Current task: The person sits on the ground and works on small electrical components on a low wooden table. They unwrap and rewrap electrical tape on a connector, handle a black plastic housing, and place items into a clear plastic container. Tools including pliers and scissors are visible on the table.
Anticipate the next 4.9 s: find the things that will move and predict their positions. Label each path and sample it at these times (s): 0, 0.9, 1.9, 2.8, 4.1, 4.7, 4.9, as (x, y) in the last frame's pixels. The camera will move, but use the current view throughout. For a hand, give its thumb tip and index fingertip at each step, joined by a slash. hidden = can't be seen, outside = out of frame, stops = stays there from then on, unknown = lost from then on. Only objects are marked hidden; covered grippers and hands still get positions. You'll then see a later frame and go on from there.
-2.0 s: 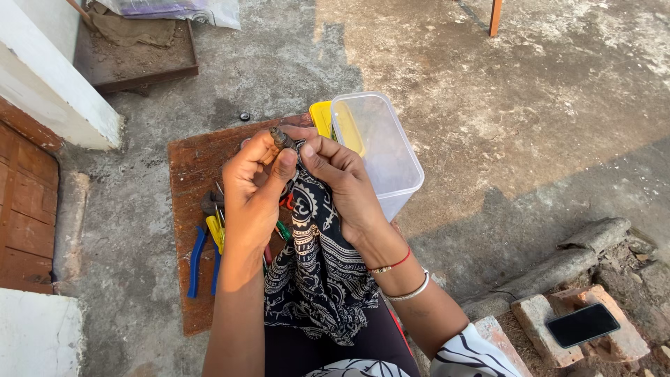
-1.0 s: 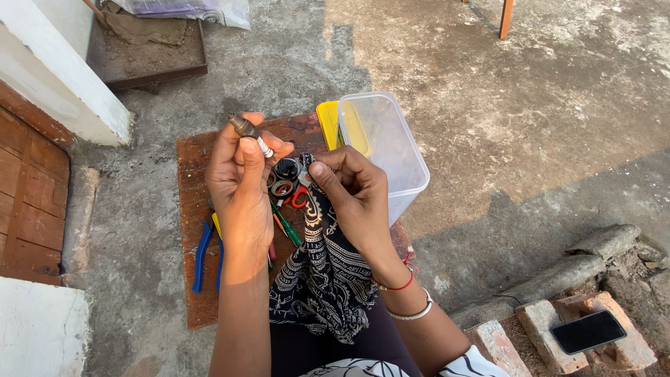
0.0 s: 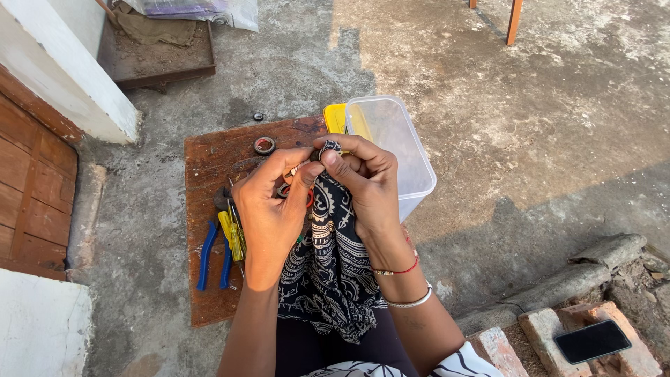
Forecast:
spark plug: (305, 163) (323, 155) (312, 156) (320, 151) (329, 154) (323, 157) (315, 158)
left hand: (316, 163)/(310, 152) (311, 161)/(323, 164) (318, 158)/(316, 149) (320, 158)/(315, 146) (312, 152)/(323, 173) (309, 163)/(309, 152) (302, 163)/(303, 157)
right hand: (324, 155)/(321, 142) (342, 142)/(331, 132) (334, 148)/(331, 133) (344, 143)/(337, 133) (346, 155)/(345, 142) (347, 149)/(335, 137) (345, 149)/(338, 146)

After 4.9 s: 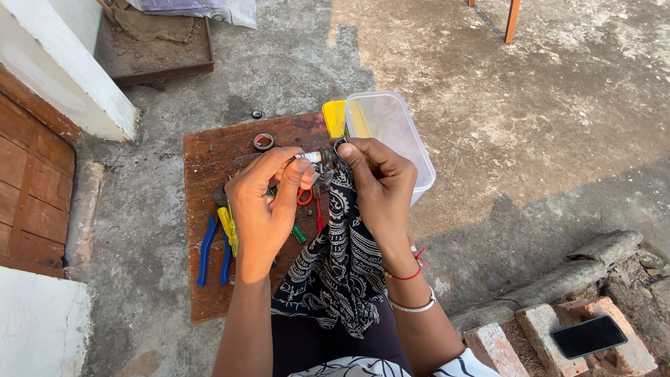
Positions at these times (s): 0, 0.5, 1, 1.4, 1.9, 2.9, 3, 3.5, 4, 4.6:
spark plug: (316, 157) (271, 154) (283, 158) (303, 152) (365, 119) hidden hidden hidden (376, 179) (376, 179)
black and white patterned cloth: (335, 262) (332, 284) (332, 298) (342, 293) (342, 293) (342, 293) (342, 293) (342, 293) (342, 293) (336, 293)
left hand: (303, 162)/(303, 156) (244, 154)/(258, 158) (260, 155)/(273, 163) (283, 153)/(292, 150) (344, 165)/(335, 148) (386, 191)/(372, 161) (387, 191)/(373, 160) (387, 190)/(372, 161) (350, 165)/(350, 148) (291, 173)/(285, 166)
right hand: (345, 147)/(339, 145) (305, 202)/(307, 200) (299, 226)/(306, 200) (318, 162)/(313, 134) (387, 111)/(376, 103) (385, 178)/(374, 173) (387, 181)/(368, 162) (383, 178)/(366, 159) (381, 138)/(381, 126) (291, 229)/(296, 211)

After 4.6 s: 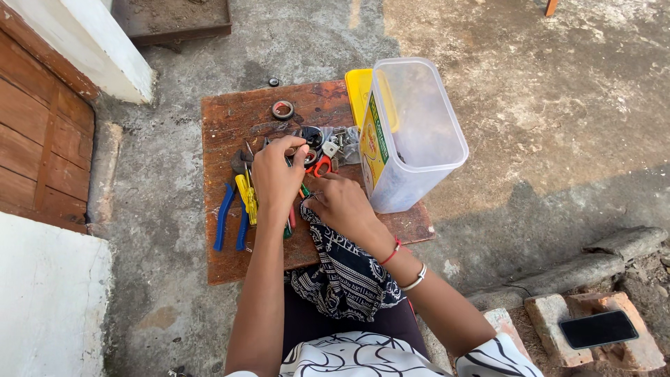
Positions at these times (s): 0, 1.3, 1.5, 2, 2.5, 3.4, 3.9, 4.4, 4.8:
black and white patterned cloth: (345, 272) (338, 245) (334, 246) (339, 246) (339, 249) stops
black electrical tape roll: (308, 157) (323, 141) (321, 140) (335, 144) (357, 145) (348, 148) (340, 145) (340, 152) (345, 149)
left hand: (306, 148)/(301, 140) (320, 148)/(316, 133) (317, 143)/(315, 128) (336, 154)/(329, 143) (362, 165)/(353, 155) (354, 163)/(347, 159) (339, 154)/(344, 179) (338, 167)/(347, 187) (337, 155)/(341, 184)
right hand: (304, 205)/(309, 187) (353, 124)/(352, 113) (345, 141)/(332, 117) (347, 138)/(345, 114) (361, 139)/(358, 118) (347, 146)/(337, 133) (341, 151)/(338, 124) (342, 152)/(331, 136) (350, 155)/(347, 125)

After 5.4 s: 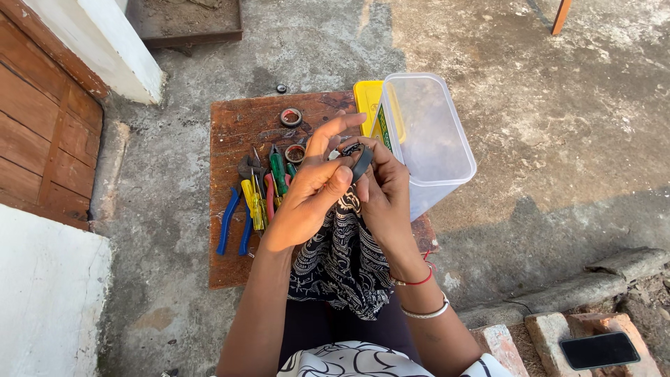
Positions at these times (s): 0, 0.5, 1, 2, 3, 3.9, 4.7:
black electrical tape roll: (358, 161) (362, 158) (364, 162) (335, 128) (349, 142) (361, 129) (372, 129)
left hand: (345, 171)/(359, 198) (359, 167)/(359, 189) (353, 177)/(364, 188) (312, 135)/(344, 142) (344, 164)/(349, 118) (337, 137)/(353, 123) (359, 144)/(368, 123)
right hand: (358, 154)/(348, 139) (362, 161)/(360, 137) (355, 164)/(344, 163) (356, 161)/(351, 154) (350, 159)/(339, 157) (348, 158)/(352, 139) (356, 157)/(360, 142)

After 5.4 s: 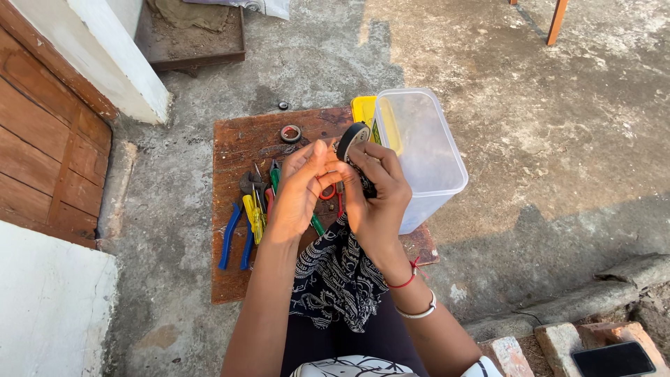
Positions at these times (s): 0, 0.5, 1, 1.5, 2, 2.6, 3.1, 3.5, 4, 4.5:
black and white patterned cloth: (335, 272) (335, 263) (332, 275) (336, 259) (336, 270) (329, 277) (337, 267) (344, 255) (347, 250) (341, 252)
black electrical tape roll: (353, 141) (345, 147) (337, 149) (349, 143) (331, 144) (320, 157) (337, 145) (366, 134) (407, 129) hidden
left hand: (319, 143)/(340, 138) (340, 166)/(322, 128) (322, 141)/(340, 147) (348, 164)/(346, 125) (318, 150)/(335, 137) (301, 138)/(328, 149) (311, 147)/(349, 157) (333, 154)/(351, 153) (344, 156)/(347, 152) (333, 156)/(333, 150)
right hand: (343, 167)/(348, 150) (347, 164)/(337, 153) (339, 173)/(338, 155) (375, 150)/(350, 149) (337, 173)/(327, 150) (335, 185)/(318, 162) (328, 175)/(337, 151) (374, 136)/(388, 126) (401, 119)/(402, 114) (401, 170)/(395, 167)

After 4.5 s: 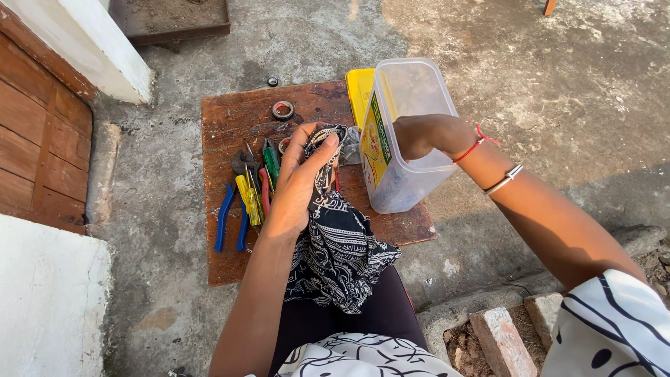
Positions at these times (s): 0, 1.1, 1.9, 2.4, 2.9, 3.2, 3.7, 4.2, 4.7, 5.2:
black and white patterned cloth: (340, 239) (337, 241) (336, 236) (344, 233) (351, 235) (360, 230) (358, 232) (349, 240) (340, 252) (336, 256)
white two-pin plug: hidden hidden hidden hidden (335, 154) (335, 151) (337, 145) stops
left hand: (332, 138)/(331, 132) (330, 140)/(329, 134) (273, 127)/(310, 124) (258, 137)/(304, 117) (332, 139)/(319, 140) (339, 157)/(332, 142) (330, 155)/(324, 148) (323, 140)/(334, 125) (327, 146)/(336, 122) (327, 143)/(338, 121)
right hand: (399, 154)/(393, 151) (396, 157)/(392, 151) (418, 113)/(405, 106) (324, 159)/(335, 116) (379, 141)/(382, 135) (392, 146)/(395, 140) (386, 149)/(388, 144) (376, 149)/(379, 137) (355, 150)/(353, 131) (348, 166)/(344, 145)

